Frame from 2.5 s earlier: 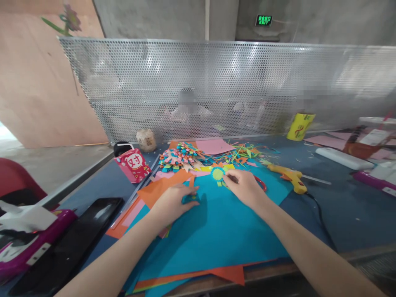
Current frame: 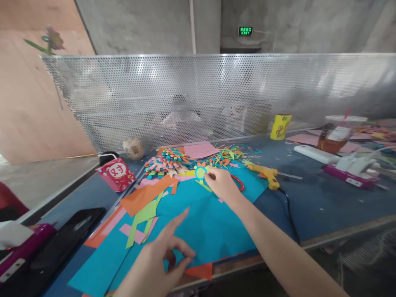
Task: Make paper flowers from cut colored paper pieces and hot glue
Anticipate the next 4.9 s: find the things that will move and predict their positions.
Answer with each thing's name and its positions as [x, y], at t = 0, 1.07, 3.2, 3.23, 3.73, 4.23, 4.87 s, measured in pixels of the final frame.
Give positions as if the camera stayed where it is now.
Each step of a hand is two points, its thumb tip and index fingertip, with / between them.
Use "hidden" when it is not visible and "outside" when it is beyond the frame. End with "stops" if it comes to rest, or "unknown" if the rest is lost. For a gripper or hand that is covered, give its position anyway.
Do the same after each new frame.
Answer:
green and teal paper flower: [200, 173] [196, 182] stops
left hand: [182, 251]/[185, 209] [217, 139]/[217, 138] [242, 267]/[269, 221] [240, 267]/[268, 221] [236, 263]/[254, 220] [239, 272]/[257, 225] [239, 291]/[255, 259]
right hand: [207, 176]/[208, 184] [202, 183]/[200, 186] [199, 182]/[201, 180] [199, 183]/[200, 180] [199, 185]/[201, 187] unknown

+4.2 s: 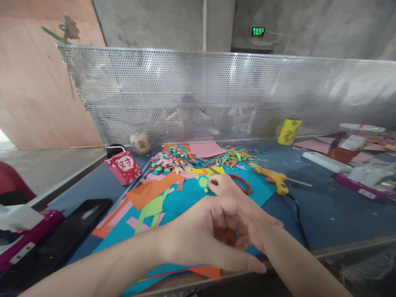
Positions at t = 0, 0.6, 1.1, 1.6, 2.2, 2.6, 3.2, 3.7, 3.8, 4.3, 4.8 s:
green and teal paper flower: [203, 183] [203, 183] [203, 183] [201, 176] [192, 185] [190, 184] [191, 185] [188, 189] stops
left hand: [262, 276]/[283, 230] [252, 295]/[269, 264] unknown

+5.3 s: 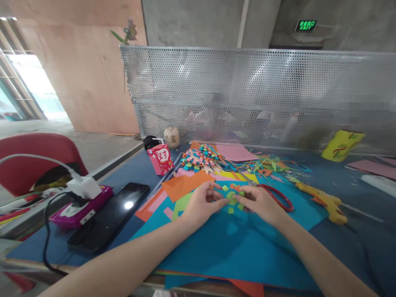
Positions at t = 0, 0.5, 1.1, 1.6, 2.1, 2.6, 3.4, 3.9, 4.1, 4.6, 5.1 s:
green and teal paper flower: [232, 198] [229, 195] [229, 197] [224, 206] [224, 205] [228, 205] stops
notched orange paper sheet: [184, 184] [184, 184] [184, 184] [191, 184] [195, 180] [199, 176] [207, 167] [194, 161] [202, 167] [205, 162] [212, 165]
red and yellow handled scissors: [270, 194] [270, 194] [270, 194] [270, 194] [270, 194] [270, 194] [259, 191] [265, 174] [257, 180] [251, 190] [252, 191]
left hand: [230, 197]/[220, 189] [171, 205]/[173, 192] [164, 183]/[167, 175] [177, 195]/[179, 184] [186, 186]/[185, 173] [186, 182]/[191, 179] [204, 166]/[200, 170] [196, 168]/[195, 165] [200, 169]/[199, 166] [201, 168]/[199, 159] [206, 172]/[205, 170]
right hand: [233, 196]/[240, 201] [234, 194]/[242, 203] [234, 197]/[239, 204] [232, 202]/[230, 204] [233, 199]/[229, 200] [244, 186]/[239, 187] [267, 200]/[267, 194] [261, 182]/[267, 175] [250, 183]/[257, 176] [243, 192]/[251, 191] [240, 195]/[245, 192]

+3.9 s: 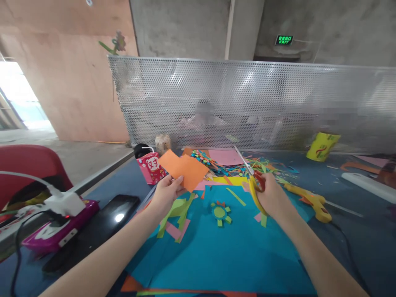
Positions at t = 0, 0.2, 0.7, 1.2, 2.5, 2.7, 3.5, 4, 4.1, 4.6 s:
notched orange paper sheet: [184, 169] [192, 176] [194, 170] [201, 173] [183, 165] [183, 165] [186, 166] [186, 167] [186, 167] [190, 170]
red and yellow handled scissors: [254, 179] [246, 186] [241, 195] [241, 197] [238, 199] stops
left hand: [186, 176]/[186, 173] [190, 177]/[190, 173] [191, 177]/[189, 167] [196, 181]/[196, 178] [191, 176]/[187, 171] [192, 177]/[188, 172] [194, 179]/[190, 177] [194, 179]/[191, 174] [195, 179]/[191, 176] [198, 181]/[193, 176]
right hand: [251, 186]/[256, 180] [240, 189]/[247, 181] [234, 198]/[241, 196] [231, 201]/[236, 197] [228, 207]/[237, 206] [228, 207]/[238, 205] [229, 206]/[238, 206] [228, 204]/[241, 206] stops

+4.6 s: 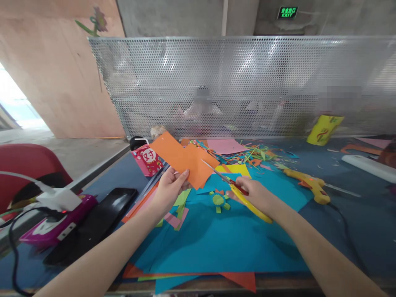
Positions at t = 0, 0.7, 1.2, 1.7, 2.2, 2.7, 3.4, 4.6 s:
notched orange paper sheet: [184, 159] [192, 164] [182, 151] [186, 153] [193, 162] [192, 156] [180, 150] [200, 169]
left hand: [193, 171]/[188, 166] [199, 176]/[196, 172] [182, 161]/[181, 158] [177, 157]/[179, 155] [183, 163]/[188, 161] [183, 162]/[186, 159] [186, 164]/[180, 163] [200, 171]/[198, 168]
right hand: [226, 193]/[240, 194] [226, 191]/[237, 193] [228, 194]/[235, 192] [227, 199]/[232, 195] [225, 202]/[233, 198] [228, 201]/[234, 196] [228, 185]/[232, 183] [225, 192]/[231, 190]

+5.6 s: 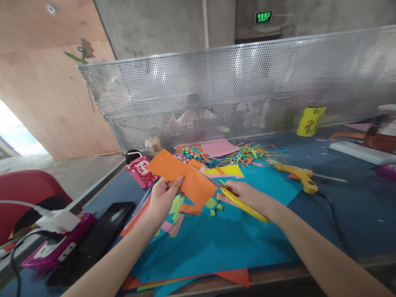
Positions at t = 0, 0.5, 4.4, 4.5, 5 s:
notched orange paper sheet: [183, 177] [185, 180] [148, 213] stops
red and yellow handled scissors: [226, 191] [226, 192] [242, 183] stops
right hand: [217, 198]/[232, 197] [216, 198]/[227, 199] [243, 151]/[245, 151] [248, 147]/[250, 147] [264, 149]/[259, 150]

